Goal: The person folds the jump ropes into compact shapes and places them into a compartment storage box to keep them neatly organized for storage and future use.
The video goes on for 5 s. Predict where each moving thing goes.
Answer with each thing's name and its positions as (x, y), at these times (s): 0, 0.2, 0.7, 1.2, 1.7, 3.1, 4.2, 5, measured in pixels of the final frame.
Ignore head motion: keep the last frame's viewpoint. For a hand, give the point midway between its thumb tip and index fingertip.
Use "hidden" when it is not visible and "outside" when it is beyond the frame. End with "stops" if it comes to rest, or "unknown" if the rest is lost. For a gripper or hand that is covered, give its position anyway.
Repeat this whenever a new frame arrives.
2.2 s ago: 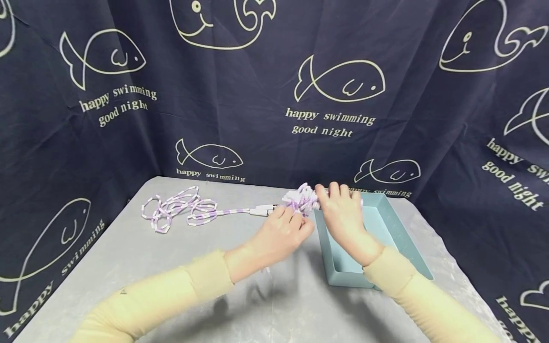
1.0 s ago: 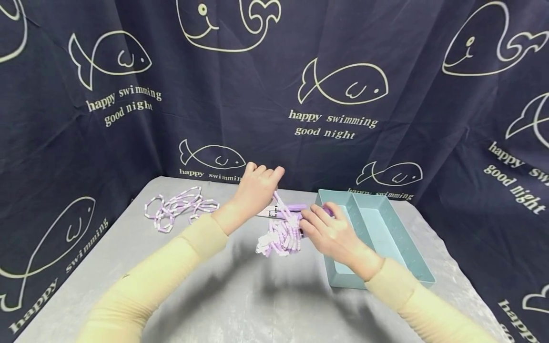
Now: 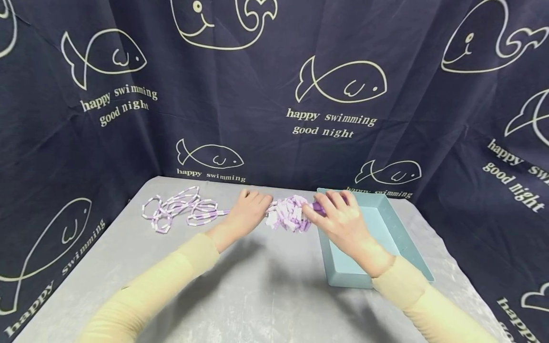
purple and white beaded jump rope: (293, 213) (295, 211) (305, 187) (309, 185) (299, 201) (294, 228) (293, 245) (293, 248)
left hand: (272, 205) (268, 204) (273, 219) (283, 235) (295, 228) (299, 217) (291, 234) (288, 230)
right hand: (319, 206) (321, 202) (330, 187) (335, 186) (326, 196) (317, 214) (314, 228) (312, 232)

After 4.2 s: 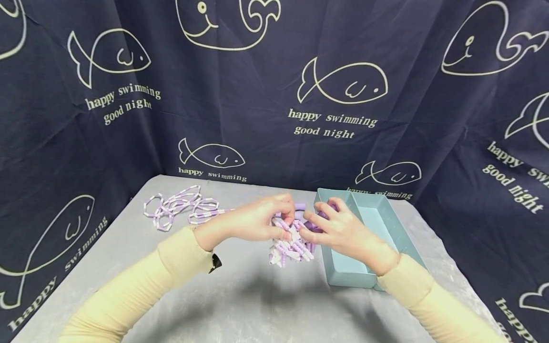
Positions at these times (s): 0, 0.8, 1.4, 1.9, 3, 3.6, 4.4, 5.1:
purple and white beaded jump rope: (294, 243) (295, 246) (296, 246) (293, 250) (293, 256) (292, 240) (308, 218) (361, 208)
left hand: (292, 232) (289, 228) (293, 228) (289, 228) (288, 232) (294, 215) (289, 199) (281, 204)
right hand: (315, 227) (313, 230) (313, 232) (313, 235) (313, 240) (318, 237) (332, 230) (375, 223)

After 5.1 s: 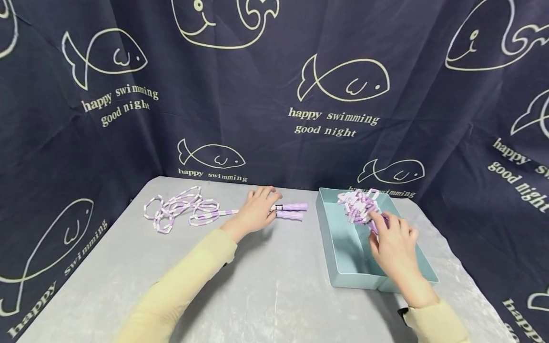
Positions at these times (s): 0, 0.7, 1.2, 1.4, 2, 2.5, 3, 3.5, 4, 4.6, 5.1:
purple and white beaded jump rope: (364, 209) (388, 217) (381, 219) (381, 222) (379, 223) (396, 232) stops
purple and white beaded jump rope: (200, 209) (232, 212) (233, 212) (232, 213) (232, 216) (277, 208) (293, 206) (296, 211) (294, 213) (294, 216) (295, 208)
left hand: (282, 205) (277, 213) (272, 214) (271, 215) (272, 217) (276, 205) (288, 198) (289, 206) (289, 216) (291, 220) (280, 216)
right hand: (378, 224) (400, 230) (394, 231) (390, 233) (387, 223) (346, 207) (312, 206) (312, 206) (316, 205) (312, 207) (328, 196)

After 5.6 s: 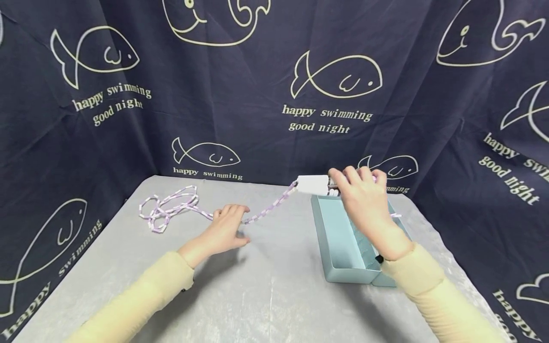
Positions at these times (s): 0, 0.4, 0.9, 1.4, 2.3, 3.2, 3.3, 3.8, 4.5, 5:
purple and white beaded jump rope: (296, 186) (310, 168) (311, 172) (297, 190) (275, 217) (285, 204) (287, 197) (283, 213) (276, 230) (282, 229)
left hand: (254, 225) (244, 224) (236, 226) (246, 213) (274, 185) (264, 176) (267, 181) (285, 183) (275, 176) (251, 176)
right hand: (347, 174) (368, 162) (367, 168) (345, 178) (311, 200) (324, 190) (326, 185) (311, 194) (292, 217) (304, 216)

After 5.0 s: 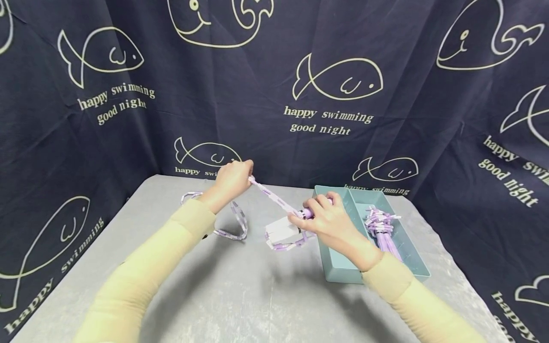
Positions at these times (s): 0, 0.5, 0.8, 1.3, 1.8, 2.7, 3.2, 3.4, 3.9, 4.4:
purple and white beaded jump rope: (282, 229) (287, 224) (288, 220) (289, 214) (298, 197) (302, 214) (287, 230) (286, 232) (284, 234) (287, 224)
left hand: (252, 176) (248, 203) (257, 224) (284, 238) (274, 237) (297, 210) (291, 187) (290, 182) (286, 178) (287, 184)
right hand: (304, 215) (315, 207) (318, 201) (319, 196) (331, 187) (320, 202) (310, 215) (308, 217) (306, 219) (310, 209)

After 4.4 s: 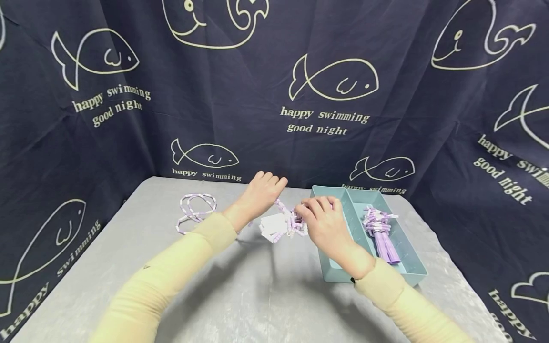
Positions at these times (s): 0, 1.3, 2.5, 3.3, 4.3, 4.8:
purple and white beaded jump rope: (284, 224) (301, 184) (293, 206) (272, 239) (284, 229) (290, 208)
left hand: (284, 185) (272, 232) (284, 210) (281, 179) (262, 176) (264, 201)
right hand: (307, 209) (330, 183) (311, 197) (294, 220) (308, 210) (321, 199)

